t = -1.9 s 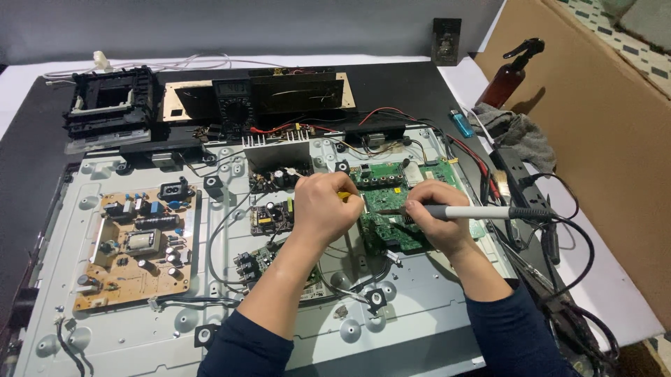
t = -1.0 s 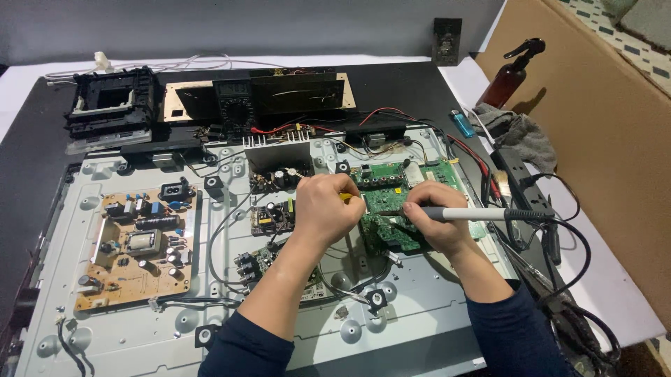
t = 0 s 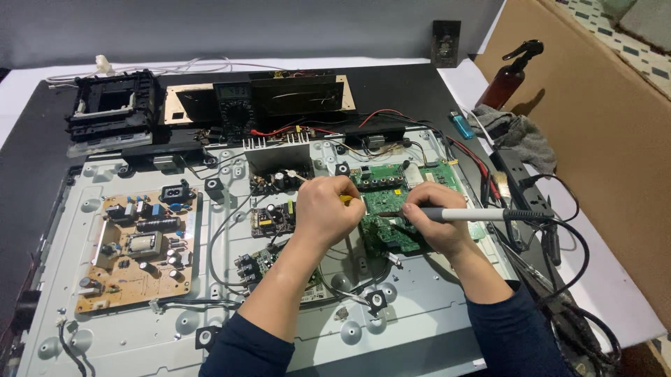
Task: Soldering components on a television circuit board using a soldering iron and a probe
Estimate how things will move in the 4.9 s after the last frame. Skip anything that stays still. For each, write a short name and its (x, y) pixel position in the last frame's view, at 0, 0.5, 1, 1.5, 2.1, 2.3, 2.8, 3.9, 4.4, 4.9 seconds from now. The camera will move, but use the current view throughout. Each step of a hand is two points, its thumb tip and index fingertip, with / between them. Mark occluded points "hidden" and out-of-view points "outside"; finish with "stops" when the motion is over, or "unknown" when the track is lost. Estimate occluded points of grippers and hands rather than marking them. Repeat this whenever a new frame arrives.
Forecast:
white-handled soldering iron: (461, 215) (461, 214) (461, 213) (461, 214) (466, 213) (467, 212) (463, 213) (483, 208) (490, 206) (467, 208)
right hand: (401, 201)/(407, 212) (400, 202)/(406, 212) (400, 202)/(407, 213) (400, 201)/(406, 212) (402, 199)/(406, 209) (402, 200)/(408, 210) (401, 200)/(406, 211) (423, 187)/(424, 198) (430, 186)/(432, 197) (403, 201)/(410, 209)

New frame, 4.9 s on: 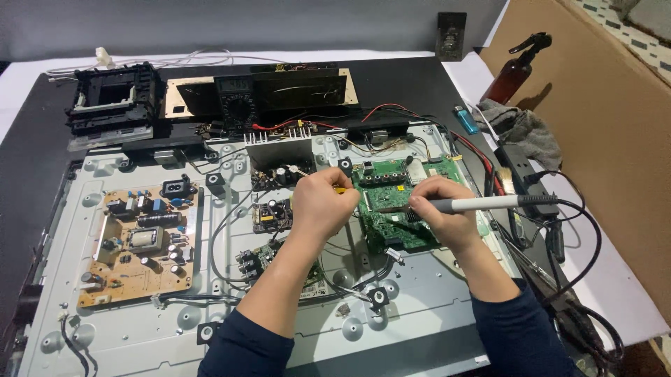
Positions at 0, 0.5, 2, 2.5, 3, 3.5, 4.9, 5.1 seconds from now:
yellow-handled probe tool: (340, 190) (337, 199) (328, 205) (328, 204) (337, 208) (337, 208) (329, 206) (330, 206)
left hand: (348, 196)/(354, 195) (347, 205)/(349, 202) (335, 209)/(341, 205) (335, 208)/(340, 205) (345, 212)/(349, 209) (344, 211)/(349, 208) (338, 209)/(343, 207) (338, 211)/(343, 210)

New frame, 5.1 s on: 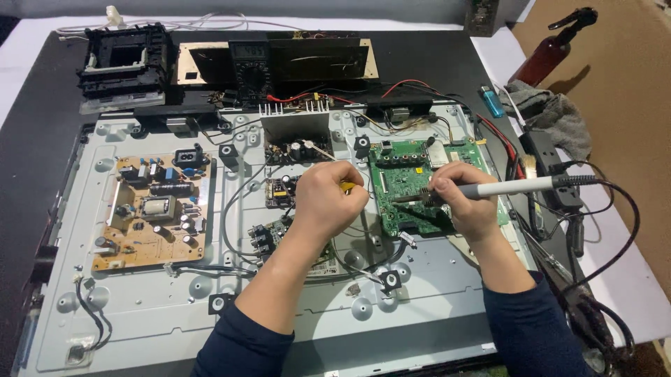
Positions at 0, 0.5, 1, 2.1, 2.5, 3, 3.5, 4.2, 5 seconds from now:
left hand: (355, 191)/(360, 190) (356, 190)/(360, 191) (356, 191)/(360, 190) (364, 195)/(369, 192) (362, 193)/(368, 190) (364, 193)/(372, 190) (364, 193)/(370, 190) (364, 193)/(370, 191) (366, 197)/(372, 196)

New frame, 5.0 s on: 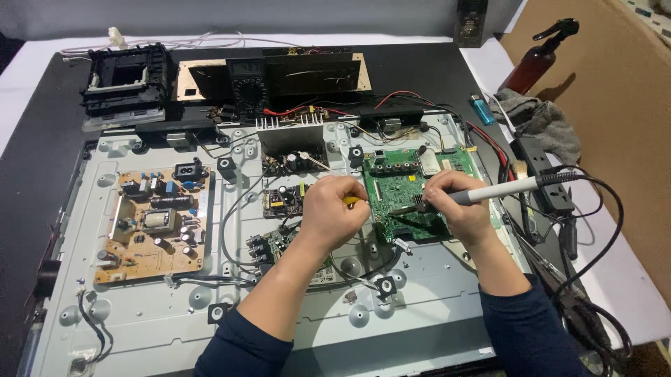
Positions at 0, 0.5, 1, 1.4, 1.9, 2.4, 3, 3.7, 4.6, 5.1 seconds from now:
white-handled soldering iron: (488, 192) (490, 192) (488, 191) (493, 190) stops

